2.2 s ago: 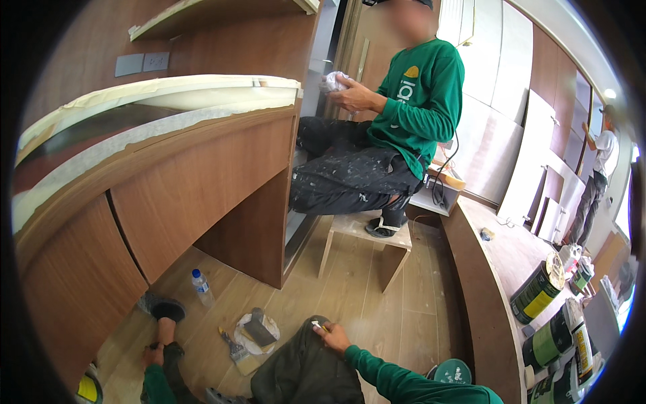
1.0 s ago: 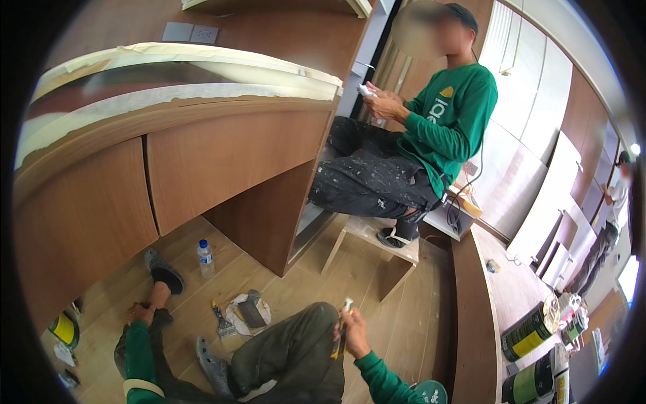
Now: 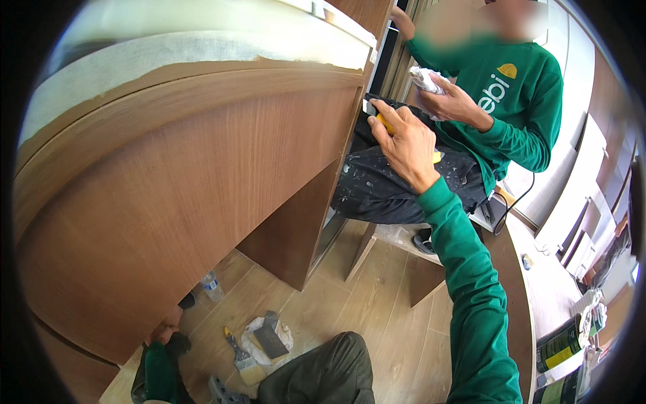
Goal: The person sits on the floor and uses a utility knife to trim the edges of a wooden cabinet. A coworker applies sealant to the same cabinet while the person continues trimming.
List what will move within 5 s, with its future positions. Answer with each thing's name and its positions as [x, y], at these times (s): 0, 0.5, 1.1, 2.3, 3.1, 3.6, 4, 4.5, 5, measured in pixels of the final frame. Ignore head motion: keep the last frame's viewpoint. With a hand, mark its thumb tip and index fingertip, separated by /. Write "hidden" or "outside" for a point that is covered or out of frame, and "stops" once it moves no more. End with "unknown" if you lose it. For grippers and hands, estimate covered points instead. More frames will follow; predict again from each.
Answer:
yellow and black utility knife: [396, 131] [396, 123] [399, 122] [397, 120] [400, 119] [399, 120] stops

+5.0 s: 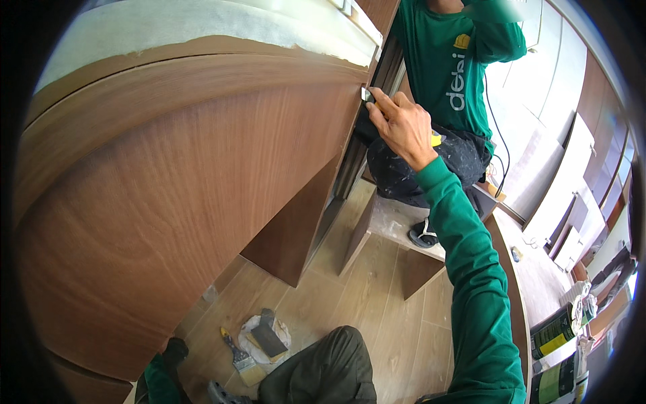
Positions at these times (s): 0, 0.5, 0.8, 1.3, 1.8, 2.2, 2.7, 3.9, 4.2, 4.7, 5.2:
yellow and black utility knife: [398, 118] [400, 117] [399, 117] [402, 116] [400, 117] [402, 116] [404, 116] [416, 134] [366, 306] [342, 349] [340, 349]
left hand: [171, 335]/[156, 329] [171, 335]/[155, 329] [171, 335]/[154, 329] [172, 335]/[155, 329] [172, 336]/[155, 330] [173, 336]/[155, 330] [172, 337]/[154, 331] [166, 338]/[146, 332] [269, 321]/[259, 301] [360, 135]/[330, 87] [343, 162]/[335, 106]
right hand: [372, 106]/[374, 90] [373, 104]/[376, 89] [372, 104]/[375, 88] [374, 103]/[377, 87] [373, 104]/[375, 87] [374, 102]/[376, 86] [373, 103]/[376, 86] [402, 119]/[405, 101] [372, 280]/[357, 278] [346, 327]/[335, 328] [343, 329]/[335, 327]

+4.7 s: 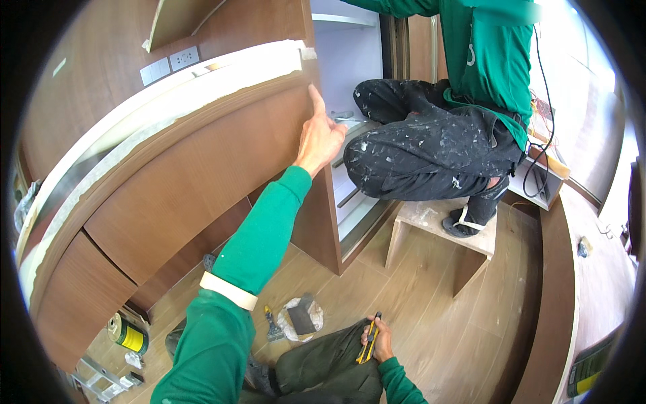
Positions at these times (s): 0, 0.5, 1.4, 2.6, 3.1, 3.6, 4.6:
yellow and black utility knife: [369, 339] [369, 339] [329, 304] [205, 287] [212, 290] [209, 295] [211, 306]
left hand: [340, 127]/[305, 94] [333, 155]/[310, 109] [316, 334]/[311, 328] [202, 301]/[195, 297] [203, 308]/[196, 302] [202, 310]/[194, 302] [212, 315]/[204, 311]
right hand: [377, 318]/[368, 317] [376, 320]/[369, 316] [331, 302]/[334, 293] [152, 379]/[156, 378] [161, 389]/[165, 384] [162, 390]/[158, 382] [237, 331]/[239, 330]

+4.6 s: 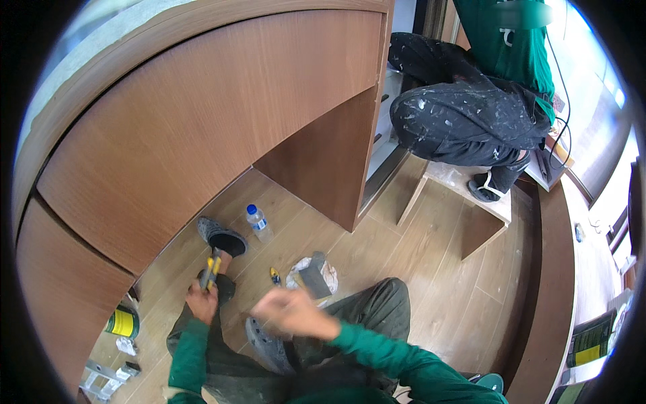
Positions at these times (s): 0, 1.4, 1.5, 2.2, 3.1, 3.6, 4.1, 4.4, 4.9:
yellow and black utility knife: [210, 273] [414, 169] [423, 155] [437, 53] [445, 47] [446, 49] [448, 47] [446, 49] [443, 50]
left hand: [211, 283]/[202, 280] [297, 256]/[281, 237] [277, 251]/[262, 236] [214, 266]/[203, 276] stops
right hand: [263, 306]/[263, 305] [407, 136]/[396, 131] [415, 120]/[402, 118] [410, 33]/[413, 29] [406, 36]/[407, 24] [406, 35]/[409, 25] stops

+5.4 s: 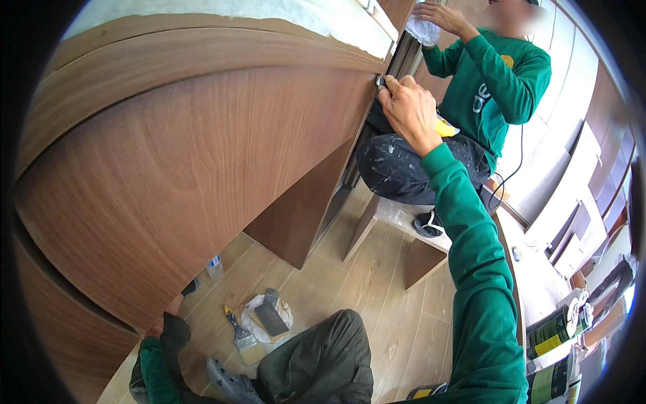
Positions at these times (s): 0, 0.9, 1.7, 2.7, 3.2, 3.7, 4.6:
yellow and black utility knife: [415, 108] [398, 146] [414, 128] [414, 129] hidden hidden hidden
right hand: [384, 88]/[390, 82] [394, 95]/[389, 108] [381, 90]/[384, 94] [380, 98]/[378, 96] [376, 109]/[374, 106] [372, 118]/[370, 114] [370, 125]/[369, 120]

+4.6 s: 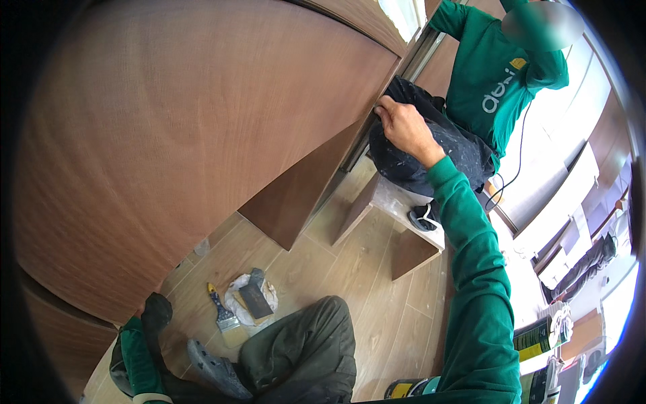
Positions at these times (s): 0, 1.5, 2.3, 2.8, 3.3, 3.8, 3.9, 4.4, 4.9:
left hand: [144, 282]/[131, 291] [142, 282]/[132, 287] [138, 294]/[131, 290] [141, 283]/[129, 289] stops
right hand: [380, 108]/[379, 103] [378, 117]/[378, 114] [378, 118]/[378, 118] [372, 136]/[377, 128] [372, 134]/[377, 127] [371, 134]/[372, 121] [371, 133]/[372, 121] [380, 132]/[384, 121] [371, 133]/[374, 122]

